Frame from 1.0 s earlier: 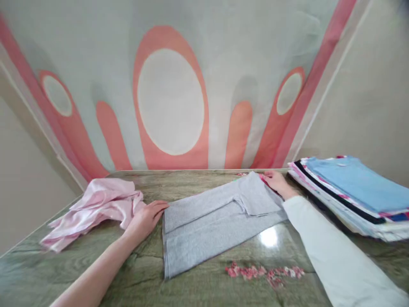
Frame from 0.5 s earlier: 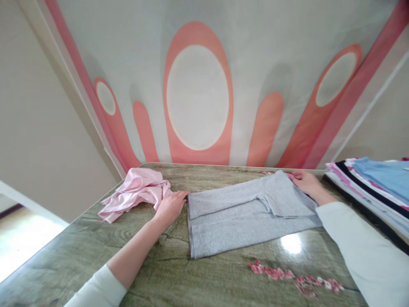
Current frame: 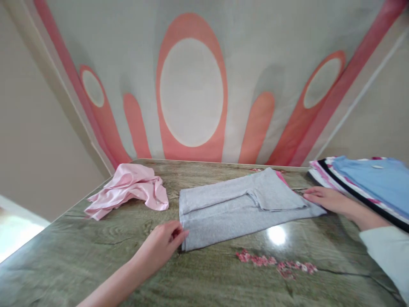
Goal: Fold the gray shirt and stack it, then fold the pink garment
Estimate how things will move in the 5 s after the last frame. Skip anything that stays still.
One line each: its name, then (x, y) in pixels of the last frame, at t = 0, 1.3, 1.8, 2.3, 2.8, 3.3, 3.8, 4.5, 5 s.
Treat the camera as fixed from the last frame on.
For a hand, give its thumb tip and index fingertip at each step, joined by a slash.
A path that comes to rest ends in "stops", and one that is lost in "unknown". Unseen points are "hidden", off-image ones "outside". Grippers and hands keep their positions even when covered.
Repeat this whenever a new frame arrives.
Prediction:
gray shirt with pink trim: (242, 209) (244, 204) (241, 203) (243, 204) (246, 206) (248, 210) (243, 209) (237, 209) (232, 211)
left hand: (188, 231)/(179, 242) (187, 236)/(182, 237) (186, 232)/(181, 235) (183, 241)/(179, 243) (175, 242)/(171, 245) (189, 244)/(178, 253) (187, 234)/(188, 227) (202, 268)/(210, 235) (205, 259)/(212, 231)

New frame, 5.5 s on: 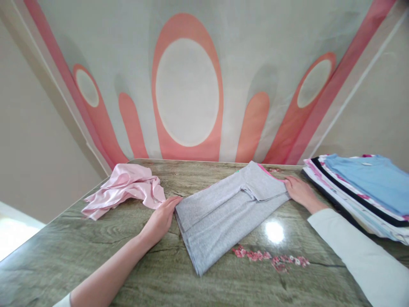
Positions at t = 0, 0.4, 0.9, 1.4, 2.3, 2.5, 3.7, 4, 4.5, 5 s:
gray shirt with pink trim: (231, 210) (230, 211) (227, 217) (230, 219) (230, 219) (232, 217) (230, 215) (228, 216) (228, 216) (238, 211)
left hand: (173, 209)/(183, 200) (175, 208)/(182, 205) (174, 202)/(175, 201) (167, 208)/(173, 207) (165, 211)/(169, 212) (165, 212)/(169, 210) (169, 210)/(178, 204) (169, 204)/(174, 202) (188, 229)/(194, 210) (194, 253)/(203, 243)
right hand: (286, 181)/(284, 179) (288, 181)/(285, 182) (287, 187)/(294, 192) (263, 171)/(265, 174) (259, 176)/(262, 178) (260, 175)/(262, 178) (274, 179)/(275, 182) (290, 190)/(294, 195) (295, 196)/(292, 190) (295, 184)/(297, 179)

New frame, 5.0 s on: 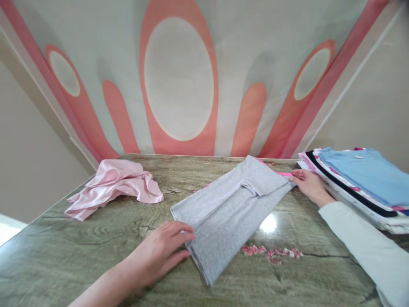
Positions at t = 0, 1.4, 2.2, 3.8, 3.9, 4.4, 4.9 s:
gray shirt with pink trim: (234, 206) (239, 199) (237, 204) (225, 211) (226, 216) stops
left hand: (188, 253)/(198, 241) (186, 220)/(195, 208) (183, 213)/(186, 212) (160, 219)/(164, 219) (159, 217)/(162, 217) (161, 214)/(164, 215) (155, 209)/(156, 211)
right hand: (289, 178)/(291, 173) (286, 171)/(291, 164) (237, 197)/(230, 193) (258, 172)/(264, 175) (263, 174)/(270, 177) (258, 168)/(257, 169) (265, 165)/(264, 166)

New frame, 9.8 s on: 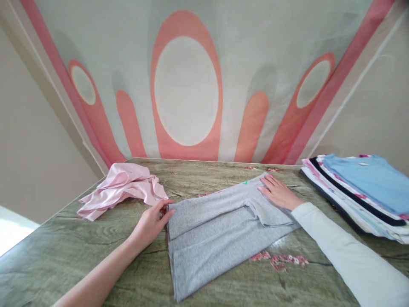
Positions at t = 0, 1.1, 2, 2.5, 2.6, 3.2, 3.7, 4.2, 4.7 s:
gray shirt with pink trim: (231, 226) (237, 223) (233, 225) (229, 225) (229, 224) (229, 224) (226, 219) (225, 208) (227, 207)
left hand: (172, 211)/(172, 204) (166, 211)/(175, 208) (169, 217)/(179, 207) (185, 236)/(193, 214) (184, 236)/(193, 214) (189, 242)/(186, 234) (194, 245)/(189, 247) (187, 235)/(174, 244) (182, 244)/(175, 254)
right hand: (260, 189)/(261, 179) (166, 235)/(174, 228) (172, 245)/(176, 226) (221, 233)/(223, 208) (233, 226)/(233, 205) (298, 199)/(299, 201) (294, 194)/(295, 197) (303, 186)/(302, 189) (296, 193)/(302, 198)

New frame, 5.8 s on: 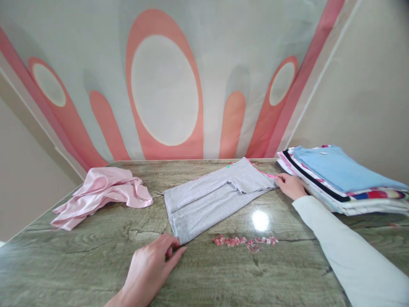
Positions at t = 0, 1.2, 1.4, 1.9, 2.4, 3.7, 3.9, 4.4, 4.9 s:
gray shirt with pink trim: (219, 197) (215, 198) (216, 198) (217, 197) (211, 206) (235, 212) (235, 210) (235, 213) (236, 215)
left hand: (181, 248)/(176, 251) (176, 240)/(167, 253) (172, 239)/(164, 252) (181, 245)/(187, 221) (204, 281)/(203, 253) (227, 190)/(226, 181) (228, 192)/(228, 181) (227, 185)/(229, 181) (226, 178)/(224, 178)
right hand: (277, 178)/(276, 178) (272, 177)/(273, 178) (272, 178)/(274, 180) (238, 196)/(236, 184) (242, 183)/(234, 187) (232, 170)/(228, 169) (235, 182)/(234, 182) (235, 190)/(230, 188) (234, 190)/(230, 185)

